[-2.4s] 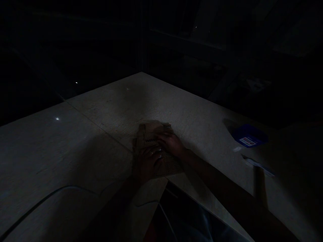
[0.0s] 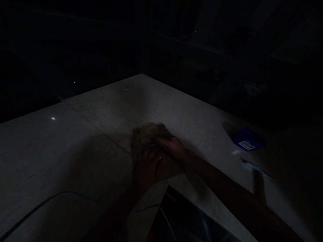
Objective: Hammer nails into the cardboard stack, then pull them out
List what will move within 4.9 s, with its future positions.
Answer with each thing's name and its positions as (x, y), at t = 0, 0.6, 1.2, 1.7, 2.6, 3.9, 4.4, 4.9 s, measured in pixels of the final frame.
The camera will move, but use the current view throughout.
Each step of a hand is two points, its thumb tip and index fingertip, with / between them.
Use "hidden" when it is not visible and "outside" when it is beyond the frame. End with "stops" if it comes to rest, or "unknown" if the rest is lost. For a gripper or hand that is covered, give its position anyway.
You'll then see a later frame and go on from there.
right hand: (158, 144)/(150, 140) (160, 146)/(153, 144) (173, 131)/(171, 130) (158, 140)/(157, 136) (173, 128)/(171, 126) (152, 146)/(147, 148) (150, 145)/(146, 147) (150, 150)/(146, 150)

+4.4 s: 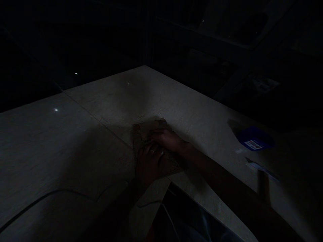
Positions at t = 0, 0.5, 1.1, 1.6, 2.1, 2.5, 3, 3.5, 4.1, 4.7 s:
left hand: (163, 156)/(163, 148) (163, 156)/(162, 152) (163, 156)/(163, 148) (163, 155)/(164, 148) (164, 156)/(162, 152) (164, 156)/(164, 148) (164, 156)/(164, 148) (164, 157)/(162, 151) (164, 156)/(164, 148) (155, 150)/(157, 144)
right hand: (153, 141)/(148, 142) (153, 145)/(148, 145) (175, 122)/(174, 122) (161, 127)/(158, 126) unknown

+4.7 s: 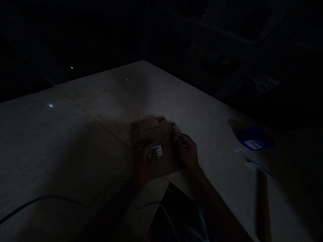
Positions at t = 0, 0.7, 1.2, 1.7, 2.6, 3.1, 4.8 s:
cardboard strip with white label: (154, 149) (154, 150) (154, 140) (162, 140) (171, 186) (160, 165) (157, 160)
left hand: (154, 150)/(156, 143) (141, 136)/(136, 131) (141, 133)/(134, 131) (153, 146)/(147, 135) (171, 161)/(166, 148) (160, 148)/(152, 139) (151, 155)/(137, 126)
right hand: (176, 138)/(174, 135) (164, 149)/(164, 142) (172, 147)/(172, 139) (188, 139)/(185, 136) (186, 149)/(181, 148) (170, 142)/(172, 135) (161, 141)/(169, 124)

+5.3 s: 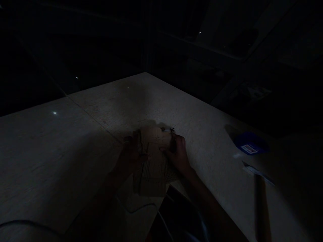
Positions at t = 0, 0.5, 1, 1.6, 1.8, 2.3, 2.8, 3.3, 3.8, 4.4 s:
stack of brown cardboard pieces: (153, 152) (154, 153) (153, 154) (152, 154) (152, 154) (154, 153) (153, 153) (166, 154) (169, 157) (161, 162)
cardboard strip with white label: (154, 168) (155, 168) (155, 168) (156, 170) (157, 170) (163, 170) (167, 163) (197, 164) (207, 162) (188, 173)
left hand: (149, 156)/(140, 132) (148, 151)/(145, 136) (150, 154)/(149, 143) (145, 142)/(142, 138) (139, 140)/(137, 135) (141, 141)/(140, 140) (136, 138)/(136, 138) (138, 139)/(136, 139) (140, 156)/(140, 143) (143, 149)/(142, 148)
right hand: (162, 148)/(171, 133) (166, 147)/(172, 135) (162, 148)/(163, 140) (154, 159)/(156, 145) (155, 159)/(156, 145) (160, 156)/(171, 134) (165, 149)/(174, 131) (194, 149)/(193, 138) (205, 149)/(202, 141) (186, 158)/(183, 151)

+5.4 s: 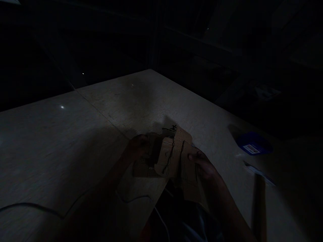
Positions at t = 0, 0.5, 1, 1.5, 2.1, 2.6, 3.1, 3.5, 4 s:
stack of brown cardboard pieces: (163, 157) (166, 158) (165, 158) (161, 155) (155, 153) (156, 154) (156, 155) (156, 156) (159, 162)
cardboard strip with white label: (190, 171) (194, 173) (201, 177) (186, 169) (164, 164) (166, 171) (164, 172) (161, 172) (158, 173)
left hand: (151, 143)/(149, 143) (162, 149)/(160, 146) (149, 153)/(154, 142) (139, 147)/(140, 141) (137, 148)/(137, 148) (147, 154)/(151, 137) (154, 157)/(155, 142) (152, 155)/(154, 141) (151, 160)/(156, 145)
right hand: (188, 157)/(186, 149) (191, 158)/(188, 149) (194, 159)/(189, 150) (185, 154)/(186, 143) (163, 150)/(169, 138) (160, 153)/(162, 140) (158, 153)/(158, 143) (153, 156)/(159, 142) (163, 163)/(163, 149)

